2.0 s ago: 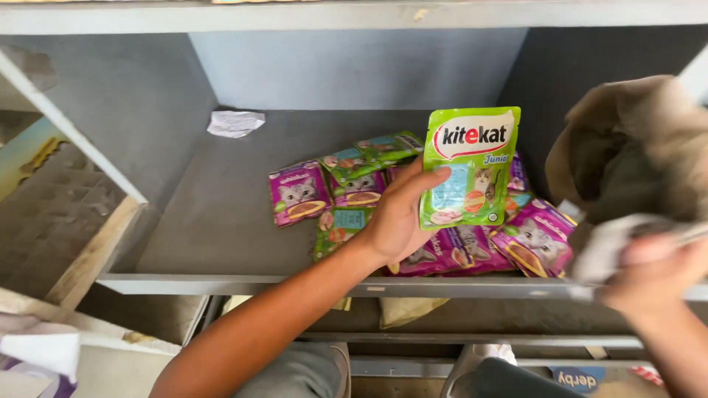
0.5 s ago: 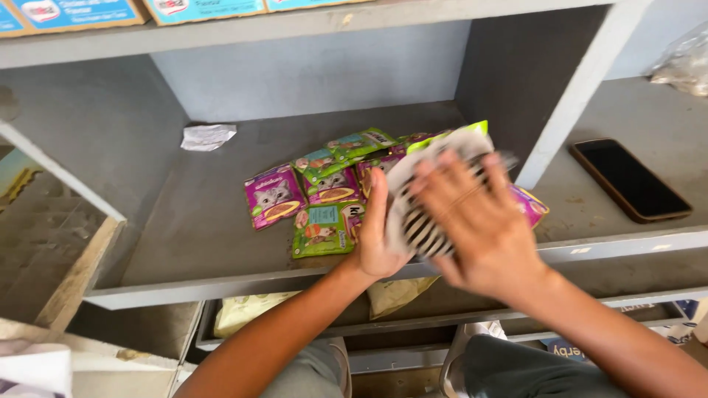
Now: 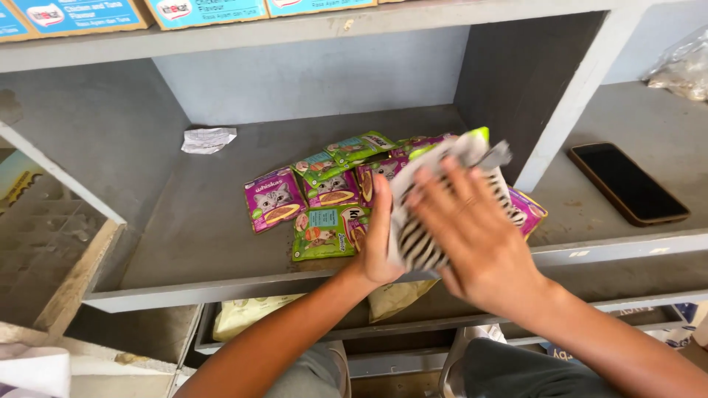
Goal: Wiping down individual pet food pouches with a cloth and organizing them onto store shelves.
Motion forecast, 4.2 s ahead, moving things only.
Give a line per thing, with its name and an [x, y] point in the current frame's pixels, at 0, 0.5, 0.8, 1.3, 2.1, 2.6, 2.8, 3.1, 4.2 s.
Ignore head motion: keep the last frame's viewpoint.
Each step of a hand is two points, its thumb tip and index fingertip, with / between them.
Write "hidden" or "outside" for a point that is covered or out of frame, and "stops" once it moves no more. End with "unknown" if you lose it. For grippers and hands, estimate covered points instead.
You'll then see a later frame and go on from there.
green Kitekat Junior pouch: [448, 182] [430, 198] [437, 203] [444, 190] [431, 191] [423, 192] [430, 182] [433, 179] [429, 184]
striped grey cleaning cloth: [445, 205] [463, 191] [474, 185] [442, 214] [445, 204] [455, 197] [431, 225] [430, 226] [435, 244]
left hand: [371, 182]/[444, 168] [372, 185]/[445, 165] [377, 187]/[452, 169] [375, 182]/[447, 174] [385, 185]/[444, 169] [370, 185]/[431, 167] [366, 180]/[428, 172] [370, 179]/[431, 177] [370, 177]/[425, 170]
right hand: [447, 249]/[427, 188] [451, 237]/[443, 170] [458, 237]/[452, 168] [448, 261]/[428, 193] [443, 248]/[426, 186] [441, 258]/[427, 192] [438, 264]/[418, 203] [433, 265]/[411, 206] [438, 277]/[415, 217]

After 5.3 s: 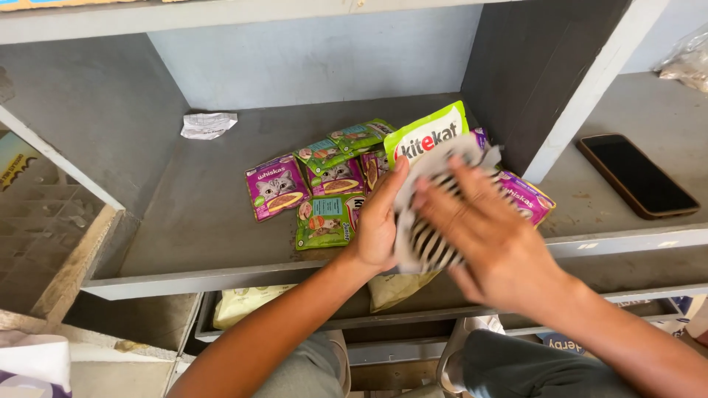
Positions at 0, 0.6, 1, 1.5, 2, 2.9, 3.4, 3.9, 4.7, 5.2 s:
green Kitekat Junior pouch: [434, 160] [432, 163] [424, 159] [417, 156] [403, 153] [393, 151] [389, 149] [392, 156] [418, 163] [434, 168]
striped grey cleaning cloth: [442, 208] [440, 222] [445, 207] [439, 229] [439, 208] [429, 228] [439, 206] [466, 180] [431, 192] [426, 208]
left hand: [393, 161]/[431, 149] [393, 163]/[430, 154] [386, 159]/[425, 147] [377, 154]/[421, 142] [362, 148]/[420, 128] [345, 145]/[403, 113] [346, 146]/[401, 112] [345, 146]/[405, 113] [364, 169]/[434, 150] [353, 164]/[434, 145]
right hand: [456, 256]/[424, 200] [450, 258]/[420, 202] [451, 256]/[421, 199] [453, 268]/[415, 215] [454, 269]/[414, 215] [453, 273]/[414, 214] [456, 265]/[418, 207] [475, 229]/[447, 177] [431, 239]/[410, 177] [436, 233]/[416, 172]

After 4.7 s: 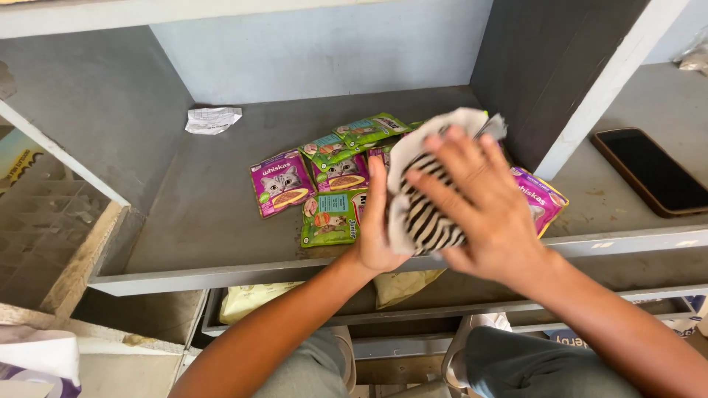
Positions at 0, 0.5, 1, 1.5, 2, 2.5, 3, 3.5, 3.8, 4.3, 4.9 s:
green Kitekat Junior pouch: [424, 157] [441, 161] [443, 152] [440, 167] [426, 171] [446, 165] [440, 152] [429, 167] [430, 159] [433, 154] [412, 142]
striped grey cleaning cloth: [437, 186] [431, 203] [457, 179] [525, 163] [459, 171] [434, 191] [431, 217] [456, 167] [449, 170] [434, 194] [437, 188]
left hand: [369, 162]/[441, 143] [357, 157]/[441, 138] [367, 155]/[439, 114] [403, 153]/[432, 140] [357, 157]/[436, 140] [375, 169]/[439, 152] [368, 164]/[436, 139] [374, 166]/[440, 150] [365, 164]/[430, 136] [366, 159]/[433, 140] [376, 155]/[412, 138]
right hand: [436, 234]/[416, 170] [441, 228]/[422, 166] [427, 209]/[450, 140] [526, 165]/[523, 149] [449, 218]/[432, 164] [448, 238]/[415, 166] [446, 243]/[413, 179] [454, 228]/[431, 155] [451, 232]/[423, 158] [450, 247]/[408, 181] [451, 251]/[409, 186]

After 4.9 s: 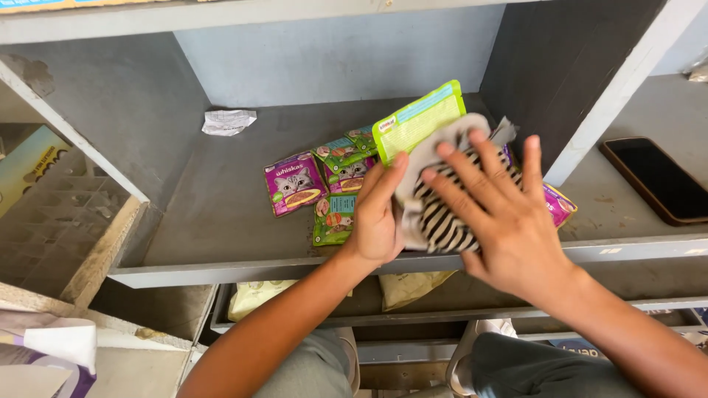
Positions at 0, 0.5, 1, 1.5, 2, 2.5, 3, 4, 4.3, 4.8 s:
green Kitekat Junior pouch: [427, 144] [432, 148] [432, 146] [426, 143] [416, 145] [392, 140] [395, 141] [433, 173] [427, 165] [418, 152]
striped grey cleaning cloth: [451, 190] [443, 212] [442, 220] [446, 195] [451, 193] [427, 224] [434, 226] [452, 181] [449, 183] [439, 198]
left hand: [391, 156]/[427, 141] [394, 153]/[436, 144] [391, 154]/[433, 144] [384, 148]/[429, 136] [379, 146]/[428, 130] [344, 136]/[406, 110] [343, 135]/[404, 105] [369, 153]/[447, 133] [381, 162]/[449, 154] [332, 143]/[421, 116]
right hand: [464, 253]/[423, 187] [460, 256]/[412, 198] [466, 258]/[423, 199] [465, 250]/[430, 185] [471, 253]/[425, 193] [457, 265]/[406, 213] [463, 260]/[415, 204] [466, 233]/[432, 171] [458, 233]/[430, 164] [461, 252]/[414, 196]

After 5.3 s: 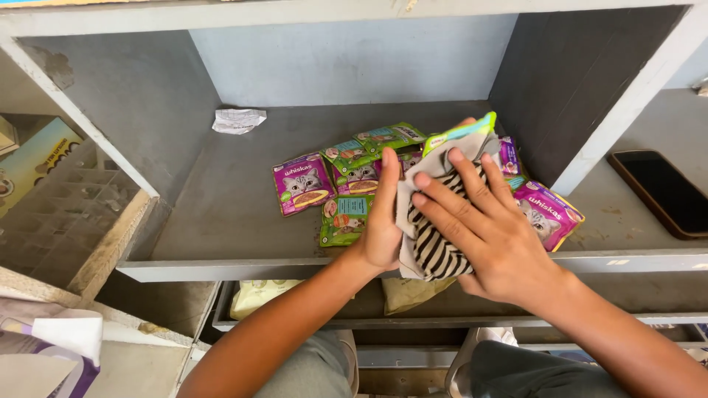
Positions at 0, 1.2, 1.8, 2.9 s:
green Kitekat Junior pouch: [454, 166] outside outside outside
left hand: [378, 150]/[463, 138] outside outside outside
right hand: [466, 250]/[429, 186] [460, 214]/[464, 179] [458, 217]/[463, 180] [464, 228]/[469, 191]

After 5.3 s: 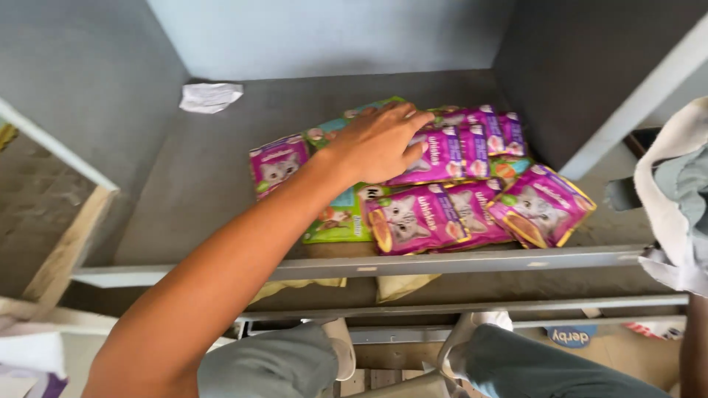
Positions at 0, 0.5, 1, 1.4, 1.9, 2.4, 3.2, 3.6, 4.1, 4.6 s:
striped grey cleaning cloth: hidden outside [621, 194] [551, 171] [473, 145] [469, 170] [501, 162] [481, 186] [483, 175] [497, 170]
purple Whiskas pouch: [425, 157] [437, 162] [433, 135] [483, 150] [450, 164] [479, 147] [459, 156] [483, 154] [469, 154] [453, 154]
left hand: [421, 146]/[425, 118] [444, 165]/[442, 124] [440, 127]/[431, 102] [471, 140]/[499, 144] [392, 131]/[460, 118] [396, 141]/[474, 127] [398, 142]/[486, 128] [403, 143]/[486, 137] [394, 144]/[477, 129] [380, 143]/[474, 111]

